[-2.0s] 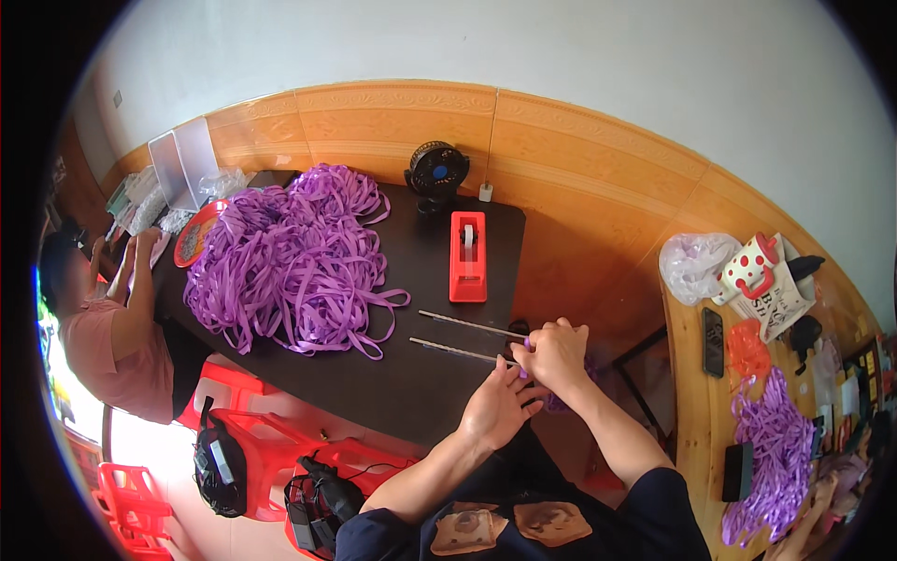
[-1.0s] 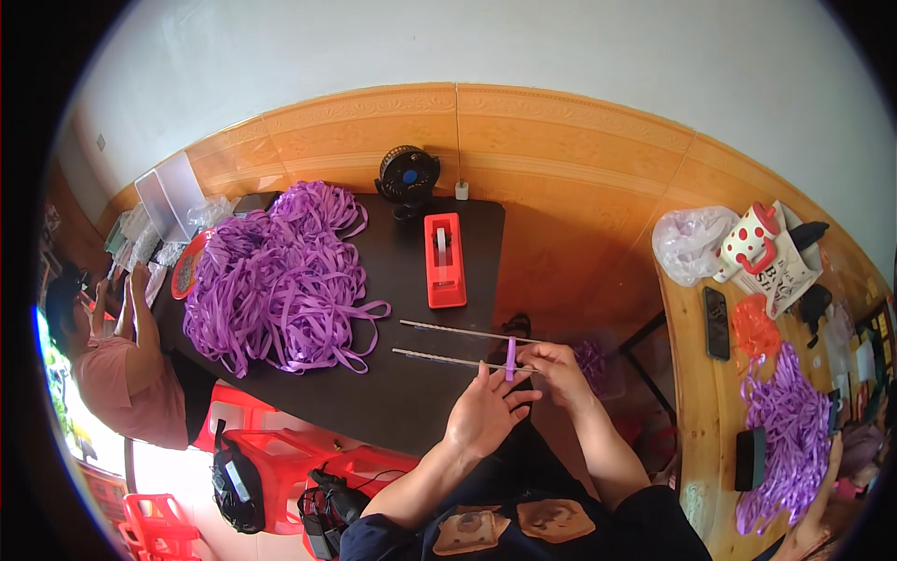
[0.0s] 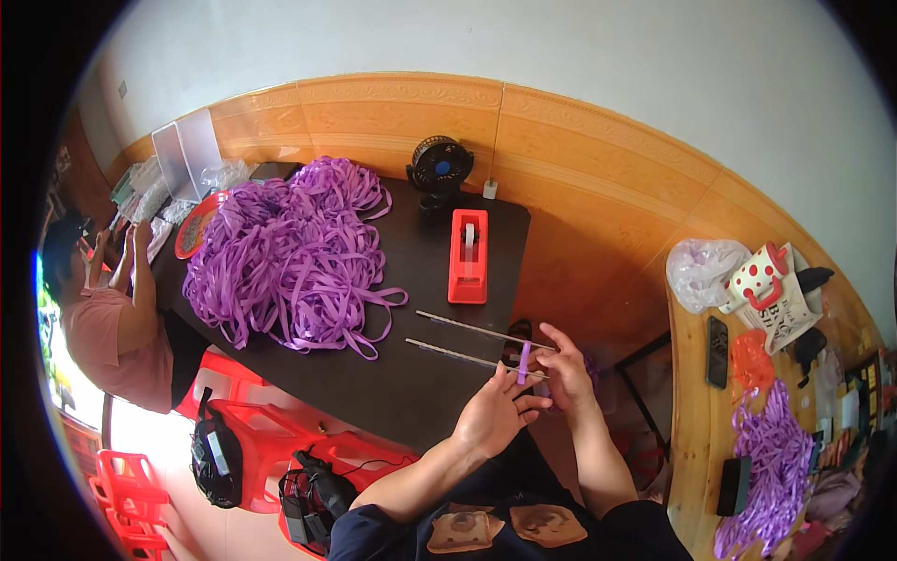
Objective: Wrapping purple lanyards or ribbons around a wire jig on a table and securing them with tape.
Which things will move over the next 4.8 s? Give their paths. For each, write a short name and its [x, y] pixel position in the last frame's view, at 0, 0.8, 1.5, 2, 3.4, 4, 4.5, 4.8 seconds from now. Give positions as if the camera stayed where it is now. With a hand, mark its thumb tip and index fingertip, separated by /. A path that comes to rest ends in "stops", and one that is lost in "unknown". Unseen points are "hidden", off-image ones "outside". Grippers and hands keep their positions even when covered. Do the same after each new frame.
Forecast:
purple lanyard: [524, 362] [524, 361] [523, 363] [521, 363] [523, 363] [599, 366] hidden hidden
purple lanyard: hidden hidden hidden hidden hidden [356, 345] [399, 372] [464, 401]
left hand: [497, 366]/[535, 370] [498, 365]/[536, 368] [494, 364]/[533, 370] [493, 366]/[532, 371] [498, 365]/[536, 371] [398, 383]/[394, 368] [469, 420]/[476, 411] [508, 455]/[522, 440]
right hand: [541, 357]/[538, 328] [527, 355]/[531, 323] [535, 342]/[511, 319] [537, 355]/[550, 343] [554, 354]/[525, 326] [611, 349]/[604, 337] [522, 423]/[517, 403] [529, 437]/[520, 429]

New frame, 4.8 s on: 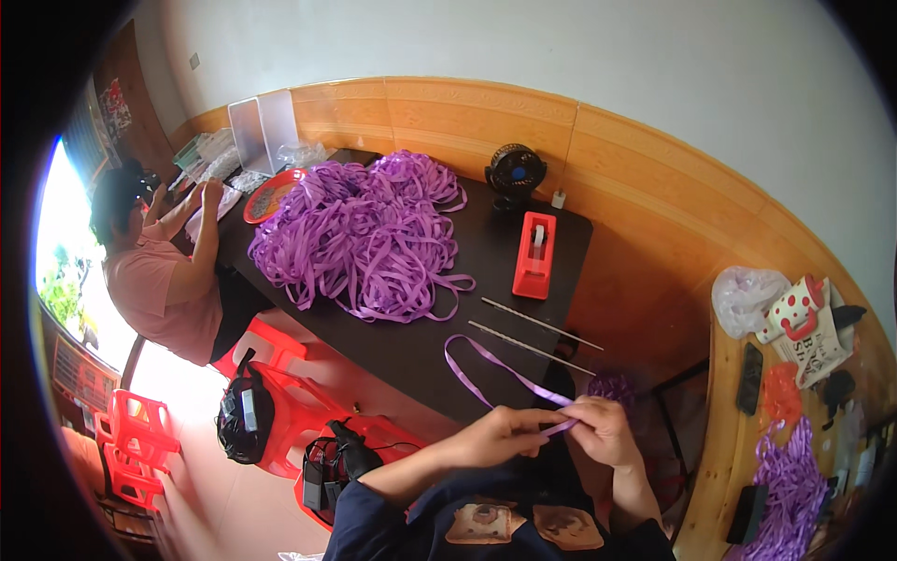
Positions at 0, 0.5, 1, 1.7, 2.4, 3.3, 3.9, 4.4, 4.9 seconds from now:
purple lanyard: [516, 379] [610, 417] [586, 428] [597, 376] [578, 357] [557, 406] [558, 413] [552, 414] [552, 416]
left hand: [546, 439]/[561, 427] [564, 448]/[578, 447] [576, 444]/[589, 444] [588, 389]/[595, 388] [567, 377]/[575, 375] [534, 448]/[543, 450] [530, 454]/[539, 457] [525, 458]/[533, 453] [534, 441]/[538, 439]
right hand: [568, 425]/[562, 415] [657, 395]/[658, 380] [585, 433]/[587, 426] [611, 350]/[608, 344] [580, 354]/[580, 350] [538, 458]/[538, 451] [532, 471]/[528, 473] [517, 478]/[516, 475] [507, 486]/[510, 487]

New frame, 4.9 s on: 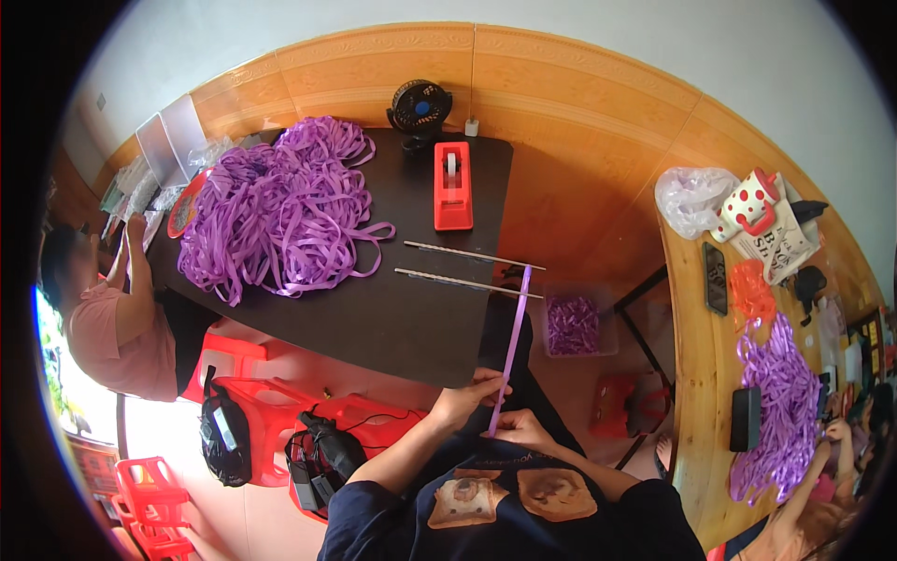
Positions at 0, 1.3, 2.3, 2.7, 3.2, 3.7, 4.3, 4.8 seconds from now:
purple lanyard: [510, 352] [562, 348] [546, 392] [551, 380] [546, 384] [550, 329] [517, 271] [520, 311]
left hand: [498, 382]/[503, 379] [546, 295]/[550, 296] [550, 384]/[559, 395] [544, 396]/[552, 387] [540, 384]/[545, 384] [549, 326]/[555, 329] [514, 292]/[517, 288] [524, 360]/[527, 355]
right hand: [485, 436]/[489, 436] [572, 409]/[580, 410] [566, 387]/[564, 379] [563, 393]/[560, 385] [569, 375]/[566, 368] [573, 295]/[570, 288] [526, 260]/[519, 253] [506, 335]/[508, 325]

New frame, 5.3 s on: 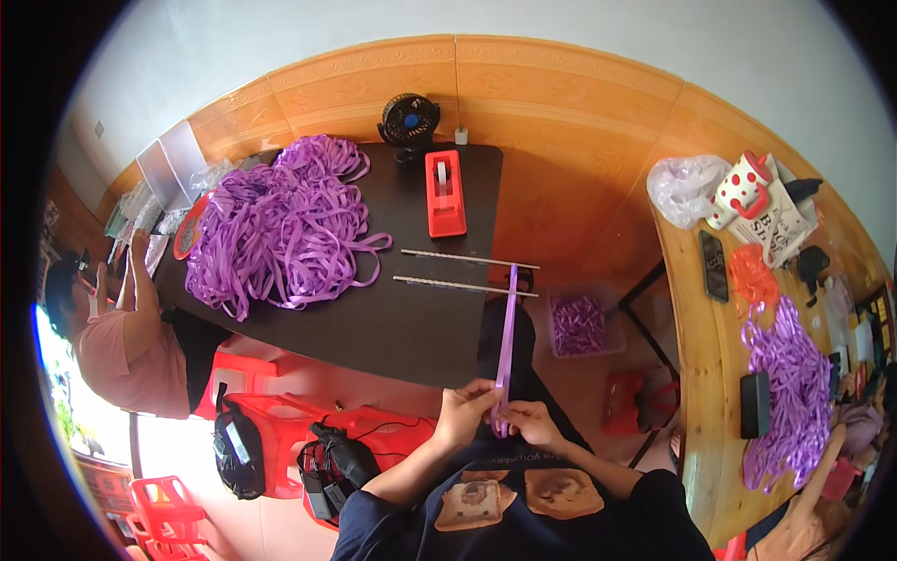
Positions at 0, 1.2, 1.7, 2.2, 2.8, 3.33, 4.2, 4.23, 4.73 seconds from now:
purple lanyard: [506, 348] [509, 352] [509, 345] [510, 334] [524, 306] [516, 250] [516, 292] [517, 293] [516, 310]
left hand: [498, 391]/[502, 391] [506, 386]/[509, 378] [503, 385]/[509, 382] [505, 386]/[513, 385] [494, 372]/[512, 368] [520, 330]/[527, 319] [516, 300]/[523, 298] [515, 305]/[523, 303] [515, 338]/[525, 336]
right hand: [501, 415]/[495, 418] [491, 439]/[482, 441] [548, 340]/[549, 327] [518, 354]/[511, 342] [536, 294]/[530, 288] [516, 236]/[513, 241] [522, 321]/[516, 323] [522, 327]/[517, 331] [529, 375]/[533, 367]

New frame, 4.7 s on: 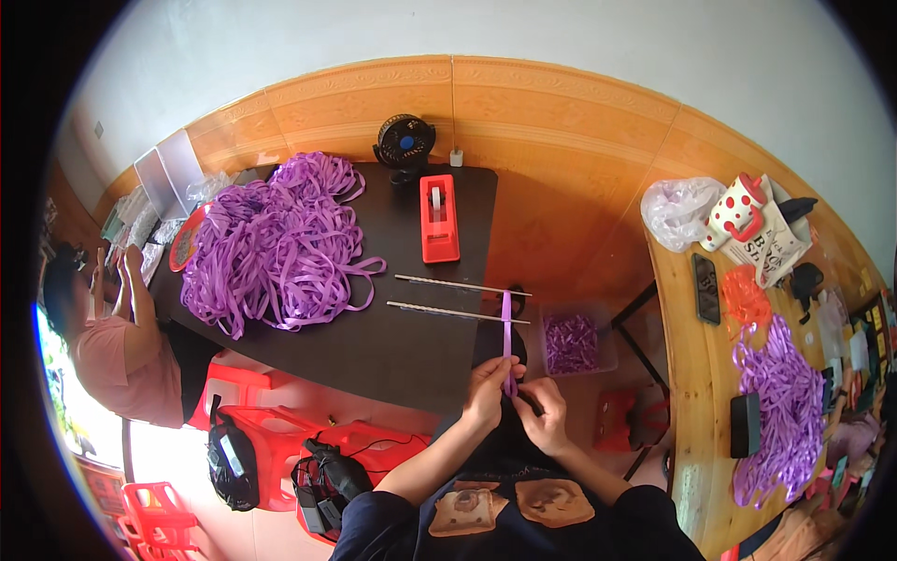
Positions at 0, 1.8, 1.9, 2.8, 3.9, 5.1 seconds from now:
purple lanyard: [507, 334] [512, 290] [513, 289] [506, 310] [503, 309] [510, 321]
left hand: [506, 361]/[516, 359] [510, 371]/[512, 357] [512, 364]/[513, 349] [507, 317]/[515, 311] [488, 314]/[502, 329] [477, 303]/[517, 324]
right hand: [520, 398]/[524, 389] [518, 276]/[520, 280] [517, 268]/[521, 275] [515, 336]/[513, 314] [502, 331]/[494, 334] [445, 218]/[444, 227]

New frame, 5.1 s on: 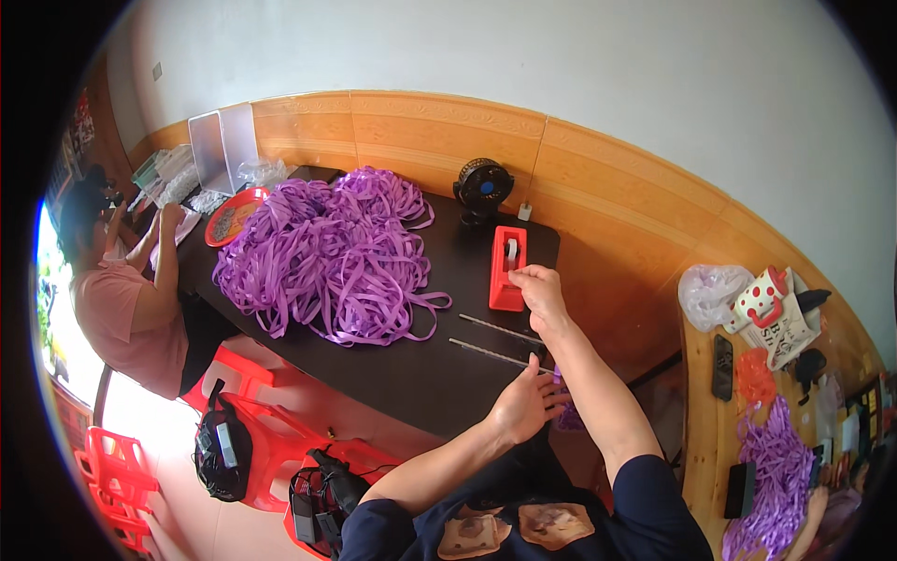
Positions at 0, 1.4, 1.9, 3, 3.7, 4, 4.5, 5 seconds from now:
right hand: [512, 270]/[508, 278] [561, 361]/[565, 369] [554, 365]/[562, 370] [568, 370]/[565, 372] [548, 366]/[537, 361] [567, 366]/[562, 340] [560, 364]/[555, 338] [569, 348]/[546, 333]

